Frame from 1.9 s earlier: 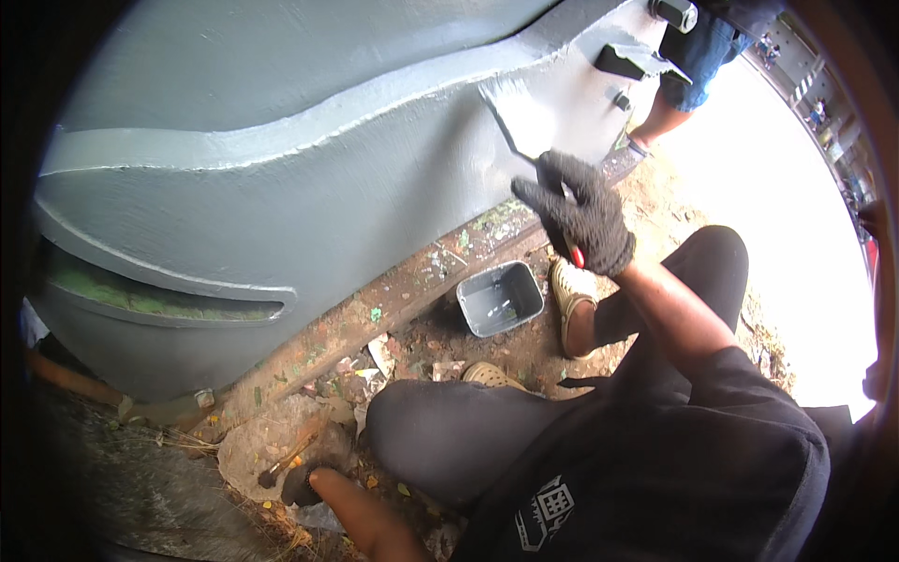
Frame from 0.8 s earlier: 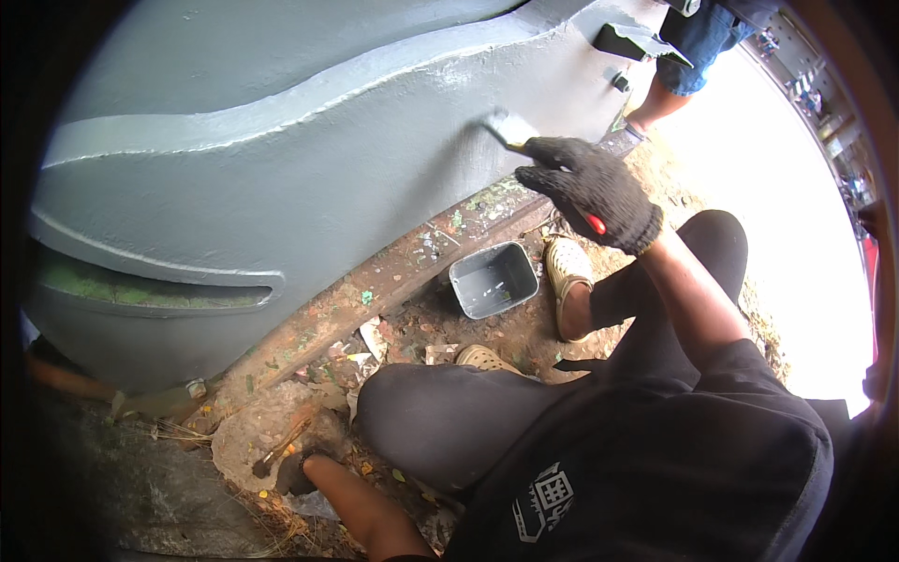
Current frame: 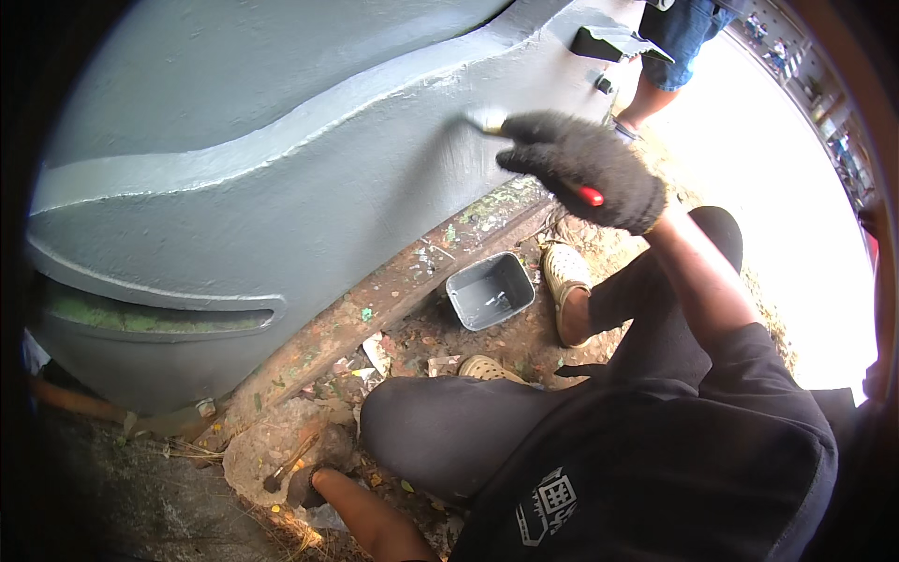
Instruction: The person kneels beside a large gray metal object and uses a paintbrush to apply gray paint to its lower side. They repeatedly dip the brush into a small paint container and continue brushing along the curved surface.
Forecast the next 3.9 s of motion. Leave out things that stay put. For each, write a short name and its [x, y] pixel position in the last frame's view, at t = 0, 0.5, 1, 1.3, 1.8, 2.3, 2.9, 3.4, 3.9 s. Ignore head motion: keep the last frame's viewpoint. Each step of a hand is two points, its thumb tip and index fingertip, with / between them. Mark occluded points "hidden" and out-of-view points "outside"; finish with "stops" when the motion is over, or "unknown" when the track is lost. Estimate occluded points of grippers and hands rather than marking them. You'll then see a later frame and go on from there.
paintbrush with red-tipped yellow handle: [517, 138] [517, 242] [545, 120] [520, 231] [567, 89] [540, 212] [545, 154] [558, 125] [557, 203]
left hand: [290, 500]/[301, 490] [289, 502]/[301, 487] [288, 498]/[302, 489] [288, 494]/[300, 490] [289, 499]/[301, 490] [289, 480]/[305, 486] stops
right hand: [524, 179]/[502, 152] [523, 257]/[508, 244] [547, 172]/[528, 140] [534, 251]/[513, 241] [558, 145]/[536, 113] [552, 230]/[532, 221] [547, 197]/[534, 169] [569, 140]/[553, 124] [559, 209]/[550, 196]

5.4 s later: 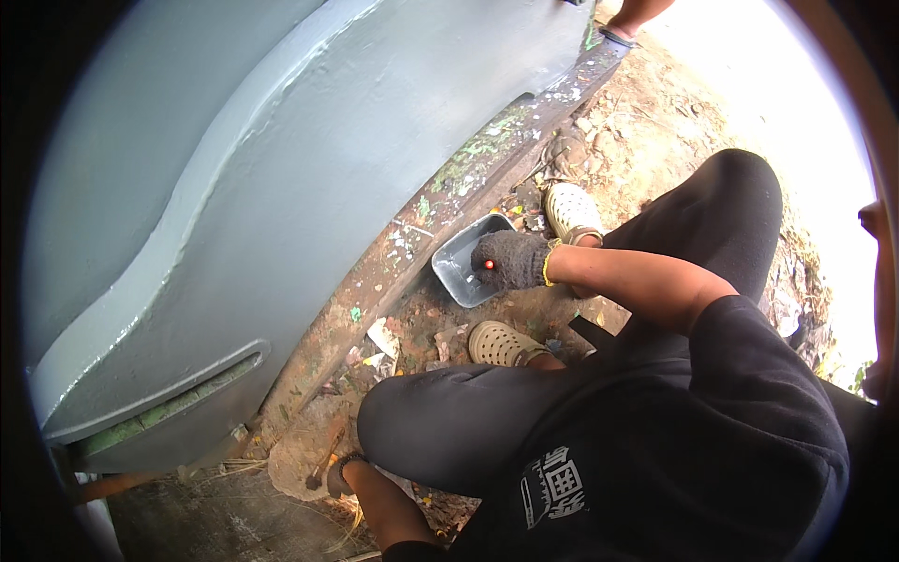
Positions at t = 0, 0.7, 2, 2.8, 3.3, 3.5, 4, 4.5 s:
paintbrush with red-tipped yellow handle: [485, 267] [463, 265] [493, 231] [497, 222] [548, 89] [513, 75] [530, 28] [515, 129]
left hand: [356, 480]/[348, 492] [348, 468]/[357, 485] [350, 469]/[349, 480] [375, 381]/[379, 377] [455, 310]/[456, 305] [444, 314]/[449, 300] [441, 295]/[438, 294] [432, 322]/[431, 315]
right hand: [470, 288]/[472, 282] [457, 272]/[457, 262] [491, 245]/[483, 240] [505, 197]/[495, 210] [563, 110]/[538, 84] [537, 122]/[520, 88] [570, 74]/[536, 38] [533, 167]/[508, 139]

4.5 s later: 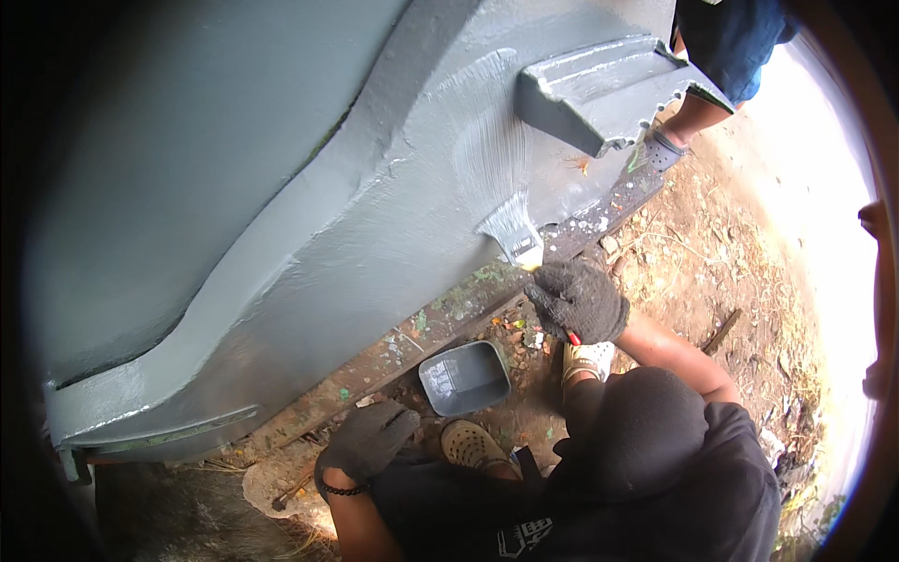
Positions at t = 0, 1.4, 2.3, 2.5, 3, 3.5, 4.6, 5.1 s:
paintbrush with red-tipped yellow handle: [535, 271] [524, 252] [517, 252] [554, 192] [547, 286] [541, 223] [562, 276] [584, 200]
left hand: [410, 429]/[413, 420] [411, 414]/[405, 417] [407, 406]/[403, 405] [409, 407]/[406, 405] [401, 416]/[389, 416] [400, 408]/[389, 408] [396, 407]/[388, 399] [386, 418]/[380, 417]
right hand: [543, 314]/[525, 282] [543, 308]/[510, 265] [536, 298]/[506, 269] [570, 299]/[505, 250] [552, 325]/[536, 302] [549, 288]/[540, 261] [563, 311]/[548, 292] [578, 258]/[573, 227]

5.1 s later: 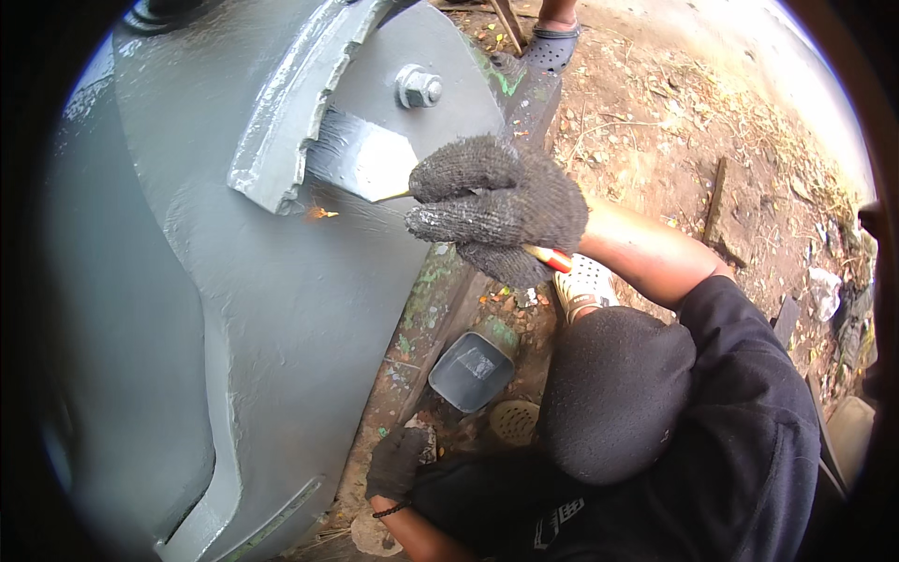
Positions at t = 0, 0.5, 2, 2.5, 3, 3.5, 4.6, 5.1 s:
paintbrush with red-tipped yellow handle: [416, 191] [481, 224] [446, 230] [491, 271] [375, 343] [455, 290] [456, 235] [479, 226]
right hand: [456, 243]/[408, 232] [502, 264]/[479, 242] [483, 269]/[433, 256] [518, 306]/[487, 291] [420, 396]/[381, 379] [488, 327]/[453, 316] [482, 277]/[442, 248] [502, 261]/[470, 238]

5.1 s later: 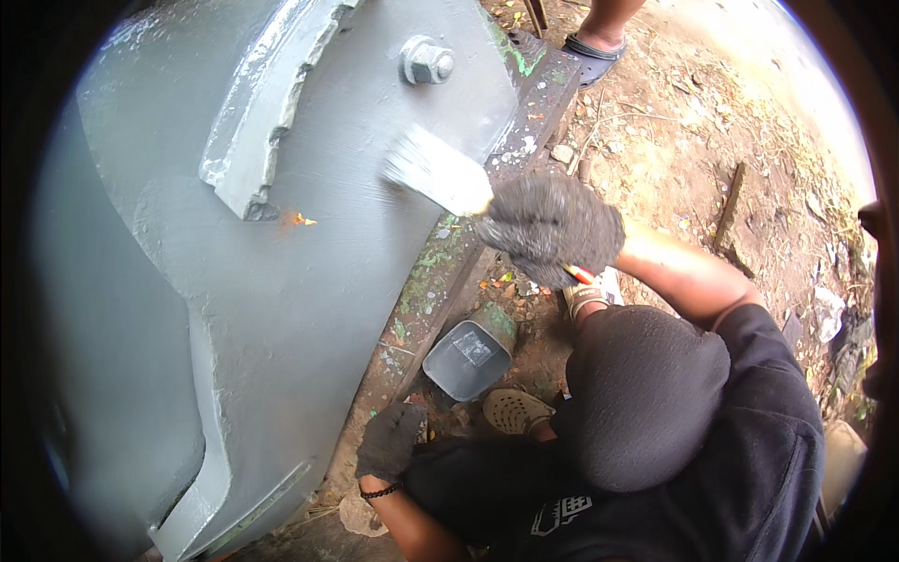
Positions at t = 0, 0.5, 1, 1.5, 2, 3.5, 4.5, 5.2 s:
paintbrush with red-tipped yellow handle: [492, 208] [536, 194] [481, 130] [538, 177] [511, 292] [498, 310] [493, 280] [552, 4]
right hand: [514, 248]/[481, 220] [548, 228]/[525, 212] [501, 198]/[462, 162] [549, 210]/[532, 195] [519, 297]/[502, 286] [504, 314]/[488, 301] [500, 253]/[496, 260] [587, 45]/[562, 13]

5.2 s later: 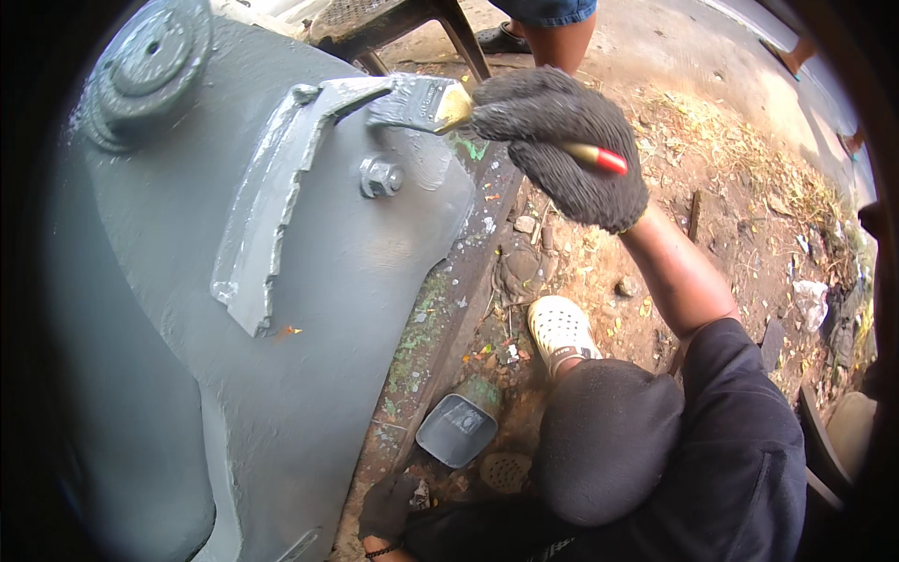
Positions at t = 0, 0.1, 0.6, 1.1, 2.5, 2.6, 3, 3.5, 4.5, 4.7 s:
paintbrush with red-tipped yellow handle: [471, 112] [476, 136] [504, 212] [473, 154] [476, 177] [497, 210] [482, 154] [496, 249] [476, 248] [494, 255]
right hand: [506, 146]/[480, 119] [514, 175]/[484, 150] [522, 233]/[505, 217] [500, 194]/[476, 176] [501, 209]/[480, 193] [517, 235]/[500, 222] [511, 188]/[487, 168] [515, 270]/[497, 255] [503, 285]/[477, 266] [513, 278]/[494, 265]

